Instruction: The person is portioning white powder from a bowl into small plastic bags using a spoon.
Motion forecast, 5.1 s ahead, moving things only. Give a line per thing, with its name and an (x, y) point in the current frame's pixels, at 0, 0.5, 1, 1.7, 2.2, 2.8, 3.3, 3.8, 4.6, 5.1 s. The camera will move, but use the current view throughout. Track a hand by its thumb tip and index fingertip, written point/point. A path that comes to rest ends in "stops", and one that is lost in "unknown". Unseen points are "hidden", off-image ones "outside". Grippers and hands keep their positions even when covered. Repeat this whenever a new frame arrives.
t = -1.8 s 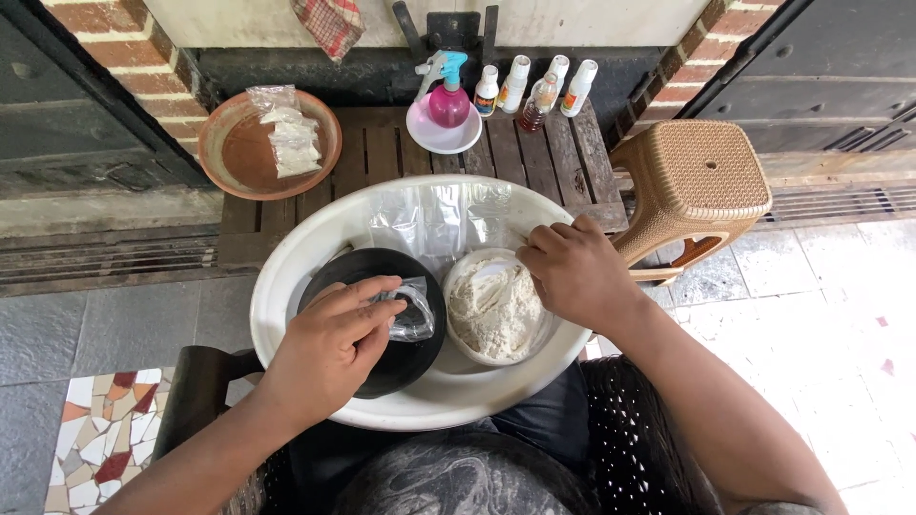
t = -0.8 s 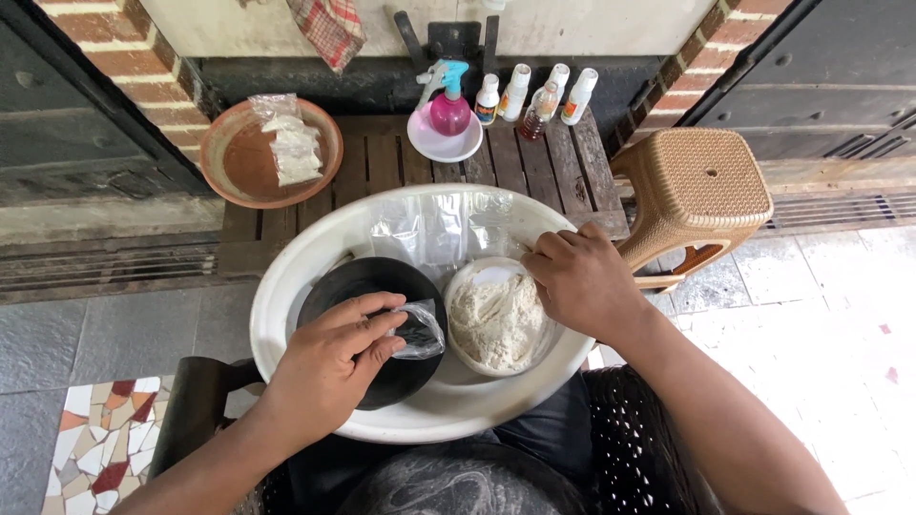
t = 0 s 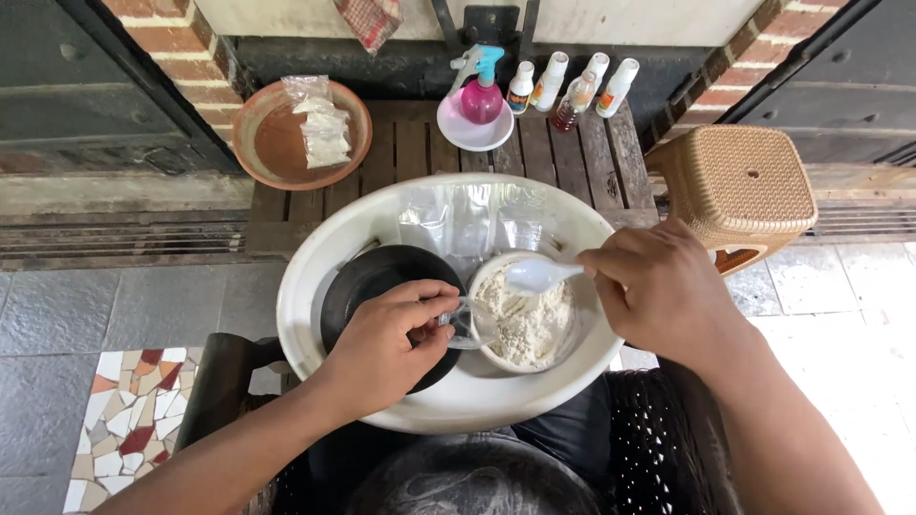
small clear plastic bag: (469, 325) (477, 327) (452, 317) (437, 303) (440, 309) (448, 316) (461, 321) (467, 332) (429, 303) (431, 303)
white plastic spoon: (555, 272) (522, 309) (502, 307) (533, 264) (541, 266) (544, 265) (551, 278) (508, 313) (527, 289) (520, 294)
left hand: (449, 331)/(460, 302) (465, 329)/(474, 299) (438, 324)/(449, 291) (411, 316)/(426, 283) (413, 317)/(429, 287) (425, 327)/(438, 295) (444, 332)/(456, 297) (456, 335)/(466, 299) (403, 310)/(413, 282) (407, 315)/(417, 284)
right hand: (602, 275)/(587, 272) (565, 312)/(563, 314) (546, 308)/(532, 301) (556, 261)/(557, 271) (563, 258)/(564, 269) (565, 259)/(565, 269) (600, 273)/(568, 273) (549, 316)/(535, 308) (551, 265)/(550, 272) (539, 281)/(547, 294)

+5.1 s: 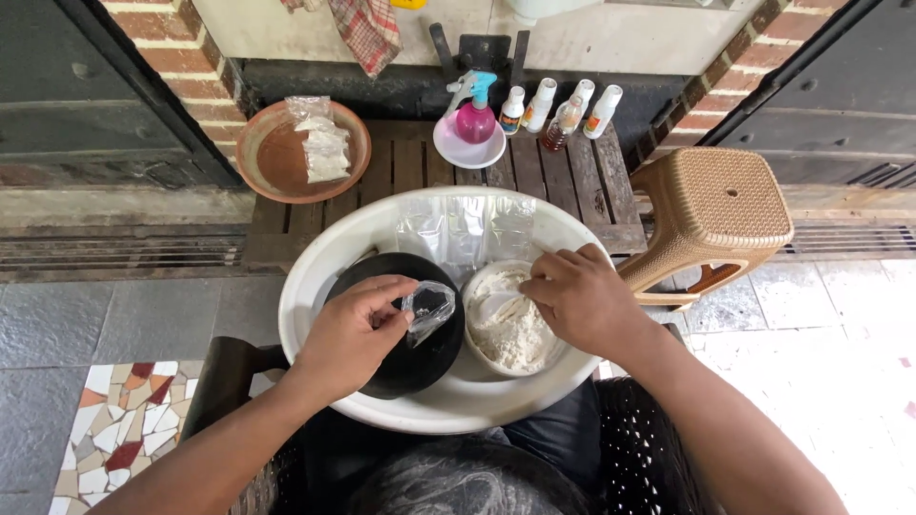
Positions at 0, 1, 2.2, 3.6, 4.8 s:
small clear plastic bag: (428, 309) (430, 308) (432, 311) (446, 321) (450, 325)
white plastic spoon: (512, 300) (529, 293) (544, 268) (541, 274) (546, 277)
left hand: (406, 320)/(415, 291) (406, 317)/(415, 288) (406, 323)/(417, 292) (426, 335)/(439, 304) (437, 337)/(449, 307)
right hand: (530, 288)/(538, 301) (548, 284)/(553, 294) (570, 268)/(568, 276) (566, 267)/(564, 276) (580, 273)/(572, 278)

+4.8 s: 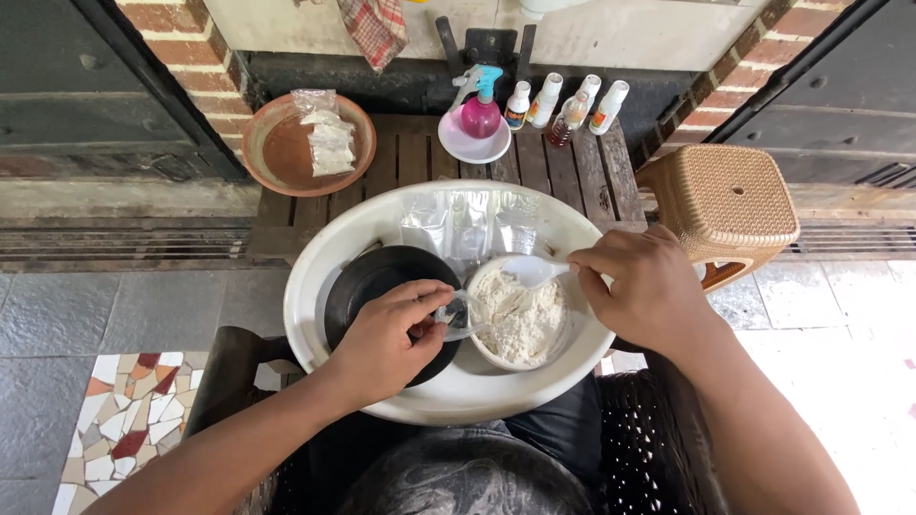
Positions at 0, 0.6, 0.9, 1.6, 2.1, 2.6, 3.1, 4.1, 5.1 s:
small clear plastic bag: (454, 316) (466, 325) (443, 317) (436, 304) (414, 288) (408, 301) (402, 309) (400, 291) (409, 292)
white plastic spoon: (551, 269) (496, 310) (494, 302) (517, 296) (534, 292) stops
left hand: (441, 329)/(453, 299) (447, 334)/(459, 304) (427, 320)/(439, 296) (410, 306)/(438, 279) (390, 275)/(387, 269) (394, 301)/(392, 288) (380, 307)/(379, 295) (369, 315)/(380, 257) (403, 297)/(402, 295)
right hand: (585, 266)/(576, 271) (529, 315)/(519, 315) (540, 305)/(527, 303) (494, 319)/(469, 309) (440, 297)/(444, 305) (421, 297)/(423, 260) (427, 298)/(421, 289) (432, 276)/(428, 273) (403, 305)/(403, 282)

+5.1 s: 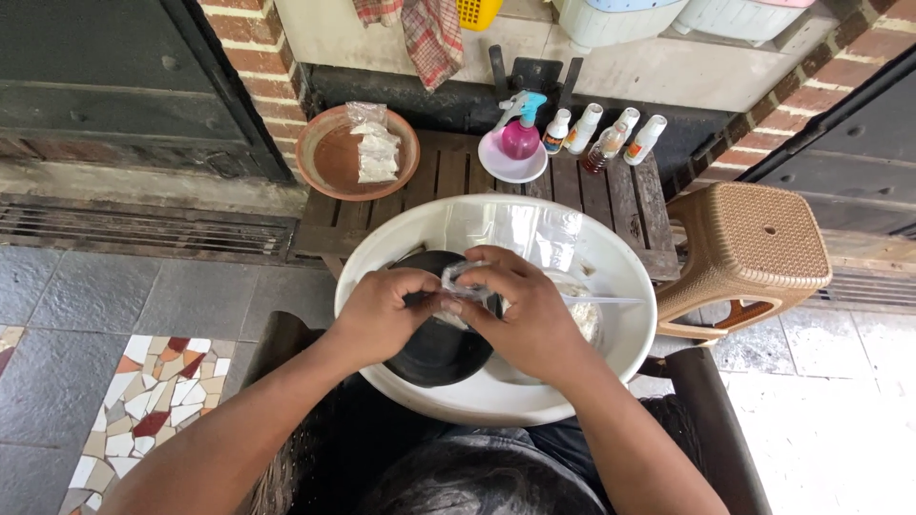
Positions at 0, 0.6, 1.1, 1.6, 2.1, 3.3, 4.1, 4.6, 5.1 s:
small clear plastic bag: (458, 293) (458, 300) (453, 298) (455, 303) (462, 302) (471, 307) stops
left hand: (451, 298)/(449, 296) (440, 299)/(438, 286) (435, 291)/(432, 287) (435, 291)/(433, 284) (439, 296)/(440, 287) (442, 307)/(459, 295) stops
right hand: (454, 304)/(456, 283) (475, 304)/(467, 306) (597, 276)/(585, 275) (610, 303)/(602, 304) (613, 293)/(609, 286) (608, 292)/(602, 290) stops

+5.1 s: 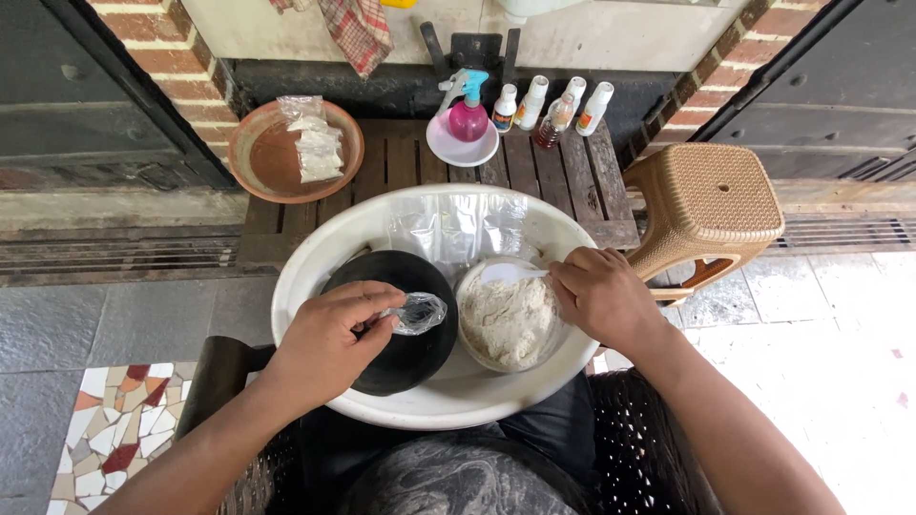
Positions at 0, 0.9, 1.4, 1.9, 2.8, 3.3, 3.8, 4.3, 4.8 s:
white plastic spoon: (527, 273) (533, 279) (471, 294) (454, 307) (528, 280) (527, 282) (524, 278) (537, 277) (468, 302)
left hand: (389, 322)/(404, 301) (401, 323)/(412, 303) (405, 323)/(414, 302) (404, 318)/(414, 297) (391, 316)/(403, 294) (393, 317)/(404, 294) (394, 317)/(403, 294) (398, 323)/(411, 297) (408, 327)/(415, 298)
right hand: (556, 279)/(552, 275) (567, 279)/(556, 274) (516, 289)/(500, 290) (503, 323)/(490, 305) (554, 286)/(552, 284) (554, 286)/(551, 281) (551, 285)/(548, 278) (566, 281)/(565, 281) (507, 295)/(502, 301)

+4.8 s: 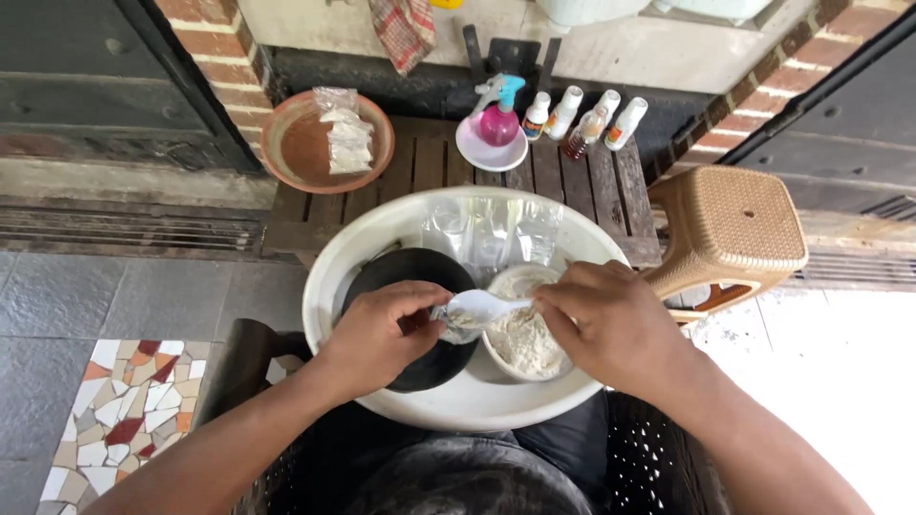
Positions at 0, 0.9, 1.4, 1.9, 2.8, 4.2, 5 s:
small clear plastic bag: (461, 320) (447, 306) stops
white plastic spoon: (504, 305) (548, 282) (554, 283) (542, 303) (550, 302) (554, 292) (551, 285)
left hand: (438, 324)/(447, 297) (425, 309)/(435, 285) stops
right hand: (544, 302)/(537, 307) (583, 291)/(583, 291) (585, 290)/(588, 293) (562, 303)/(564, 308) (580, 304)/(580, 304) (583, 296)/(583, 294) (579, 293)/(578, 292)

